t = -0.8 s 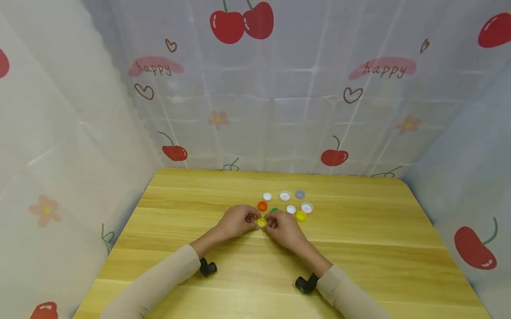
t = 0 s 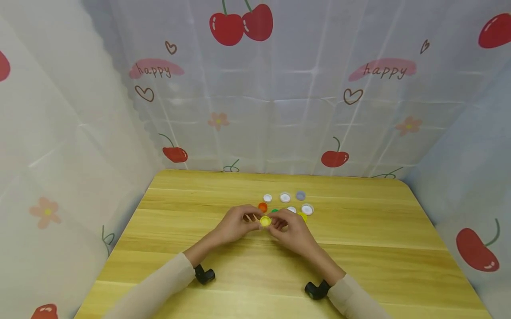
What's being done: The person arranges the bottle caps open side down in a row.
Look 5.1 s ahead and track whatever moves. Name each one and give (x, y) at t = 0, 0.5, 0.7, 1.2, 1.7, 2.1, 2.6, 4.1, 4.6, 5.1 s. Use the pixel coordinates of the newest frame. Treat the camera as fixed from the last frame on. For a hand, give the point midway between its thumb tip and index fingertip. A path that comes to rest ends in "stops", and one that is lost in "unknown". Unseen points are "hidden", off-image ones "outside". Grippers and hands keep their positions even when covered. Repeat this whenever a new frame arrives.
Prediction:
yellow bottle cap with printed top: (265, 222) (275, 221) (276, 222) (278, 222) (279, 227) (277, 229) (272, 225) (275, 224) (271, 226) (245, 236)
left hand: (266, 222) (275, 222) (276, 223) (276, 225) (276, 228) (274, 229) (270, 227) (273, 226) (271, 228) (245, 239)
right hand: (269, 224) (280, 225) (280, 225) (282, 225) (283, 229) (280, 230) (281, 227) (278, 226) (274, 229) (247, 240)

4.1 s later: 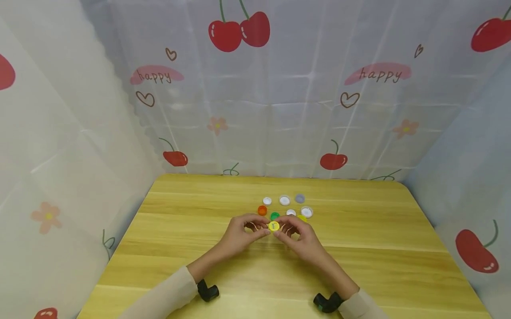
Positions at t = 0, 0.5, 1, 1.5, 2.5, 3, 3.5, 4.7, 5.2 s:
yellow bottle cap with printed top: (274, 226) (271, 228) (244, 239) (224, 243) stops
orange bottle cap: (262, 210) (262, 210) (262, 210) (262, 210) (262, 210) (262, 210) (262, 210) (274, 221) (280, 230)
left hand: (272, 228) (271, 231) (244, 241) (225, 245) (232, 237) (256, 209) (265, 211) (276, 223) (281, 230)
right hand: (277, 229) (273, 231) (247, 243) (228, 247) (238, 236) (266, 208) (265, 212) (279, 224) (285, 232)

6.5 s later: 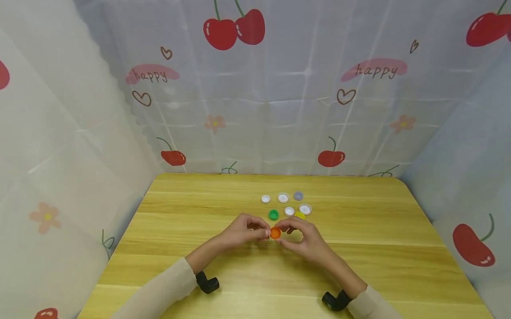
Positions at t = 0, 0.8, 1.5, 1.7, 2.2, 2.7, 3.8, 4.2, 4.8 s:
orange bottle cap: (275, 233) (276, 232) (278, 229) (276, 230) (268, 233) (245, 243) (237, 243) stops
left hand: (272, 234) (275, 235) (277, 232) (276, 233) (268, 236) (245, 246) (242, 241) (263, 224) (274, 215)
right hand: (279, 235) (281, 234) (281, 232) (279, 234) (272, 236) (249, 244) (248, 238) (274, 217) (275, 217)

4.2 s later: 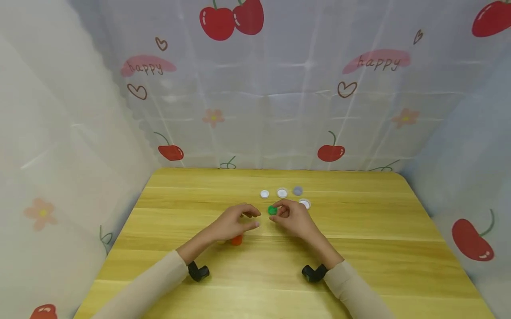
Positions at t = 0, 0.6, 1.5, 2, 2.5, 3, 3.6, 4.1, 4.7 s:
green bottle cap: (272, 211) (273, 210) (273, 212) (277, 224) (281, 229) (280, 232) (278, 228) (280, 232) (277, 227)
left hand: (263, 220) (273, 211) (274, 214) (277, 226) (281, 231) (278, 233) (277, 232) (280, 234) (278, 229)
right hand: (273, 213) (275, 212) (276, 214) (281, 226) (286, 231) (284, 233) stops

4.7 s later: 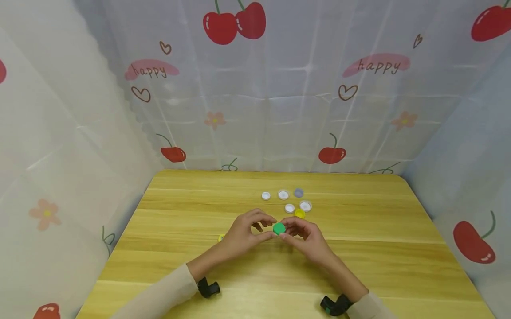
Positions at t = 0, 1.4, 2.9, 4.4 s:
green bottle cap: (279, 229) (250, 238) stops
left hand: (279, 230) (251, 242) (265, 195) (270, 203)
right hand: (283, 231) (254, 241) (270, 195) (271, 204)

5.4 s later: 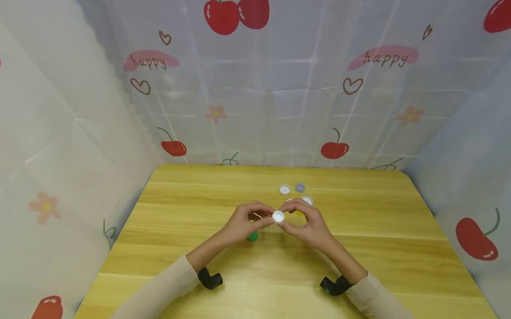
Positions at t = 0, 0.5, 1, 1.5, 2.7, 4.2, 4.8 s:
white bottle cap with printed top: (278, 216) (277, 222) (274, 218) (275, 223) (276, 229) (268, 236) (267, 236)
left hand: (277, 217) (275, 224) (271, 220) (273, 225) (277, 231) (270, 237) (287, 206)
right hand: (282, 219) (281, 225) (281, 221) (281, 225) (280, 232) (273, 232) (294, 203)

